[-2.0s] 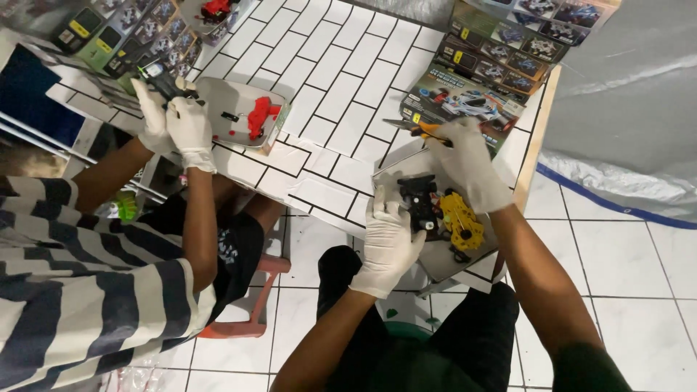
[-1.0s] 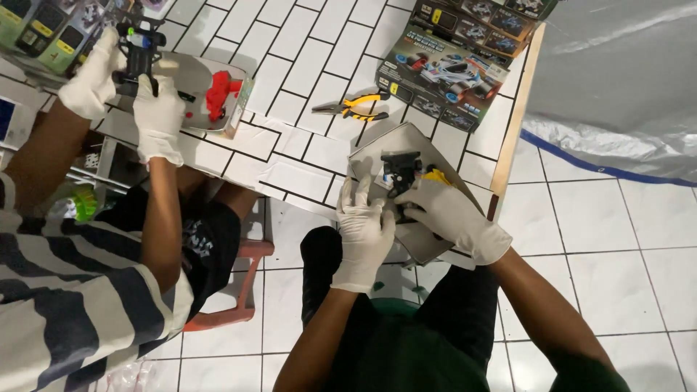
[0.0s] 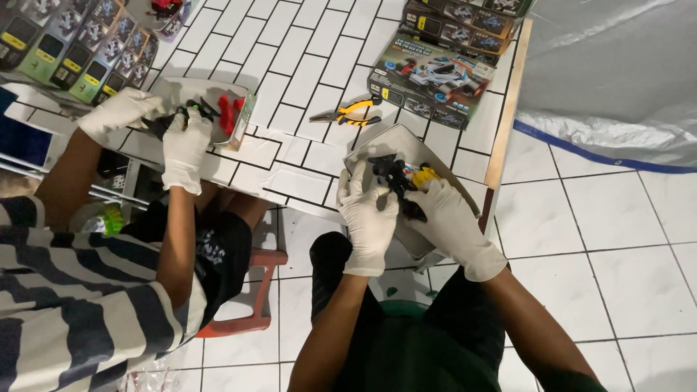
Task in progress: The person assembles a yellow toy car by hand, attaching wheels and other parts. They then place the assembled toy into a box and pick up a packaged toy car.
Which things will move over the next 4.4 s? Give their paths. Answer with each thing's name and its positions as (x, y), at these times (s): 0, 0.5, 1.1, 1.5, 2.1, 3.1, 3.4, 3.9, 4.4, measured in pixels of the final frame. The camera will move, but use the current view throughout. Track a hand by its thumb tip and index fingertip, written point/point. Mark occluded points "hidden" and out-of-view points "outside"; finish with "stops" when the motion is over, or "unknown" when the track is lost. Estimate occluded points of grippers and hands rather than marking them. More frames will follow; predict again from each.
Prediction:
black toy car chassis: (396, 185) (388, 186) (398, 202) (391, 213) (410, 186) (399, 191) stops
left hand: (393, 197)/(386, 195) (387, 177)/(371, 168) (400, 199)/(390, 183) (375, 184)/(375, 181) (358, 173)/(365, 174) (392, 187)/(393, 179) (400, 194)/(399, 187) (408, 190)/(399, 183) (410, 189)/(408, 188)
right hand: (407, 225)/(410, 198) (405, 220)/(409, 210) (411, 185)/(415, 174) (449, 165)/(446, 162) (410, 166)/(416, 162) (392, 207)/(393, 170) (401, 200)/(406, 186) (422, 194)/(428, 177) (415, 192)/(420, 184)

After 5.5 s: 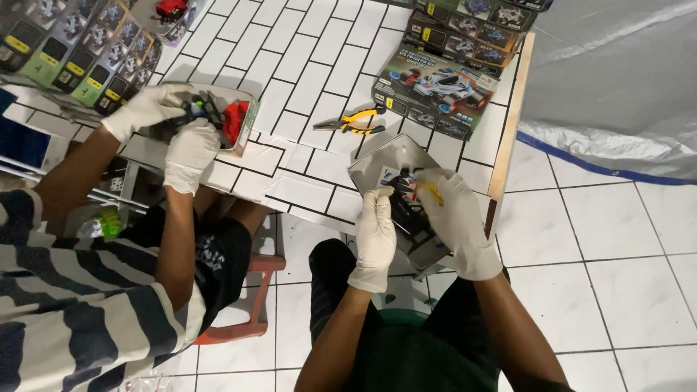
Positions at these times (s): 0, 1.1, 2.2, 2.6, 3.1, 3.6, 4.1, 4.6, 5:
black toy car chassis: (406, 213) (406, 213) (406, 213) (406, 213) (408, 199) (386, 194) (395, 210) (386, 227) (395, 228)
left hand: (382, 191)/(391, 189) (412, 207)/(407, 187) (434, 207)/(434, 205) (389, 210)/(387, 211) (389, 217)/(383, 212) (393, 203)/(386, 186) (403, 222)/(394, 195) (409, 218)/(398, 198) (404, 220)/(395, 201)
right hand: (418, 193)/(414, 175) (409, 223)/(413, 206) (453, 204)/(447, 193) (434, 212)/(434, 207) (424, 219)/(436, 212) (411, 229)/(419, 220) (404, 197)/(409, 186) (405, 200)/(403, 196) (398, 205)/(405, 198)

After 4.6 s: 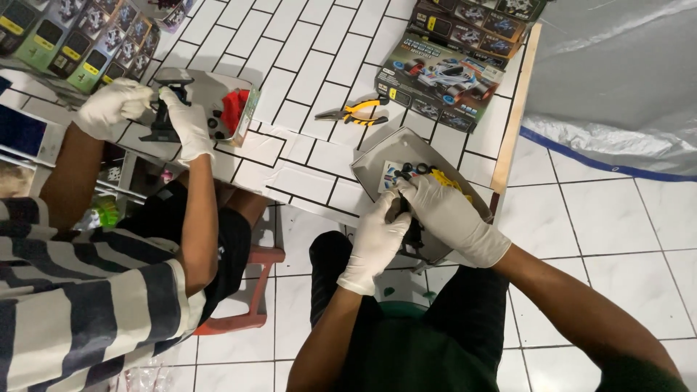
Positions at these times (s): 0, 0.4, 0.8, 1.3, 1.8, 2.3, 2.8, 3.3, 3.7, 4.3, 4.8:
black toy car chassis: (406, 212) (408, 213) (413, 207) (415, 201) (413, 203) (414, 203) (411, 203) (420, 199) (417, 191) (422, 195) (418, 188)
left hand: (413, 210)/(402, 189) (408, 212)/(399, 193) (414, 205)/(406, 184) (401, 201)/(399, 172) (398, 203)/(396, 178) (405, 211)/(401, 186) (407, 207)/(403, 183) (412, 207)/(409, 181) (410, 204)/(404, 181) (419, 210)/(414, 176) (419, 202)/(406, 178)
right hand: (409, 192)/(408, 187) (402, 196)/(409, 190) (411, 188)/(412, 177) (431, 195)/(420, 174) (429, 192)/(424, 187) (411, 191)/(414, 192) (410, 183)/(420, 191) (413, 189)/(417, 181) (420, 187)/(423, 184) (421, 181)/(425, 179) (436, 178)/(435, 180)

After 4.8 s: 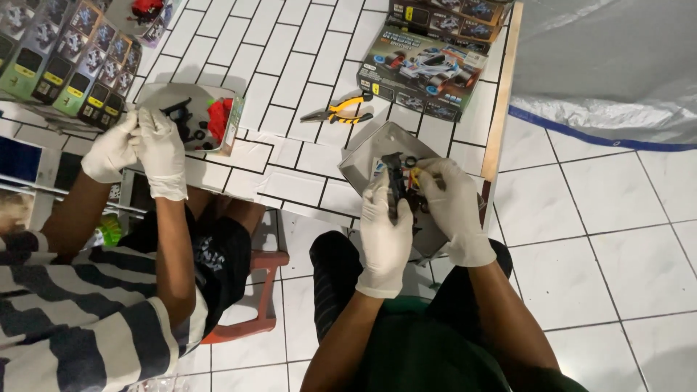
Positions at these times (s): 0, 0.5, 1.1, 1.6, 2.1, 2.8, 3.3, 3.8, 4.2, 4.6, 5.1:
black toy car chassis: (395, 187) (402, 189) (399, 215) stops
left hand: (404, 200)/(389, 177) (400, 198)/(389, 177) (388, 202)/(363, 190) (397, 197)/(375, 162) (376, 151)/(367, 139) (365, 134)/(365, 127) (355, 130)/(350, 122) (351, 131)/(348, 128) (361, 136)/(358, 126) (370, 140)/(371, 126) (357, 145)/(362, 138)
right hand: (421, 174)/(421, 176) (418, 188)/(420, 171) (442, 196)/(449, 166) (435, 200)/(446, 178) (446, 178)/(445, 172) (445, 167)/(443, 166) (439, 175)/(439, 159) (457, 169)/(446, 164) (451, 169)/(443, 160) (447, 174)/(437, 168) (459, 160)/(465, 162)

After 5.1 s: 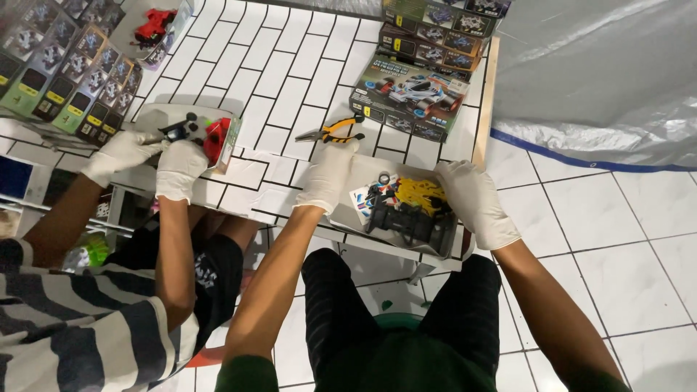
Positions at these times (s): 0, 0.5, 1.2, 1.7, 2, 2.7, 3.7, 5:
black toy car chassis: (405, 223) (405, 223) (355, 227) (387, 224) hidden hidden hidden hidden
grey cardboard box tray with car parts: (394, 207) (399, 199) (332, 222) (367, 217) (352, 236) (361, 265) hidden hidden
maroon box lid with race car picture: hidden hidden (428, 215) (457, 182) (407, 190) (380, 208) (391, 199) (391, 194)
left hand: (349, 162)/(354, 155) (359, 148)/(351, 139) (271, 228)/(274, 228) (308, 233)/(310, 221) (324, 229)/(316, 219) (327, 258)/(313, 233) (358, 271)/(348, 244) (365, 146)/(358, 141)
right hand: (446, 176)/(452, 178) (449, 151)/(445, 151) (454, 194)/(460, 188) (470, 144)/(475, 133) (349, 214)/(359, 198) (399, 171)/(405, 143) (417, 139)/(412, 136) (412, 157)/(418, 144)

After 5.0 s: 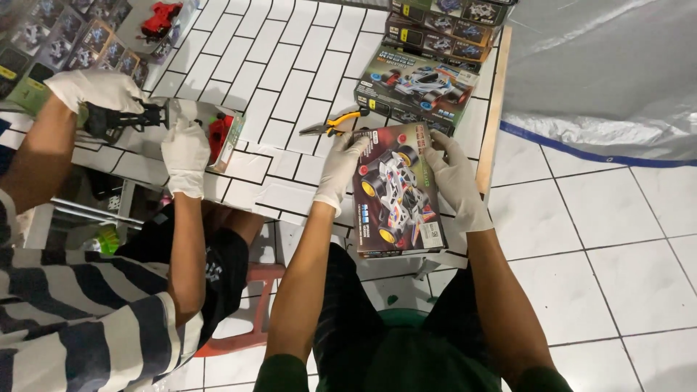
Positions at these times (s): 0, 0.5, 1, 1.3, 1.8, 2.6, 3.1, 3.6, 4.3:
maroon box lid with race car picture: (396, 189) (397, 195) (397, 193) (405, 194) (405, 192) (404, 196) (410, 229) (409, 174) (427, 73)
left hand: (370, 140)/(363, 135) (368, 183)/(342, 168) (388, 239)/(357, 214) (384, 249)/(358, 224) (419, 252)/(407, 217) (384, 245)/(369, 238) (377, 230)/(364, 226) (372, 223)/(361, 213) (351, 258)/(359, 251)
right hand: (417, 151)/(424, 138) (443, 190)/(448, 172) (432, 225)/(444, 204) (439, 223)/(446, 206) (439, 222)/(445, 206) (430, 238)/(446, 210) (476, 227)/(473, 206) (463, 176)/(472, 160) (430, 118)/(441, 83)

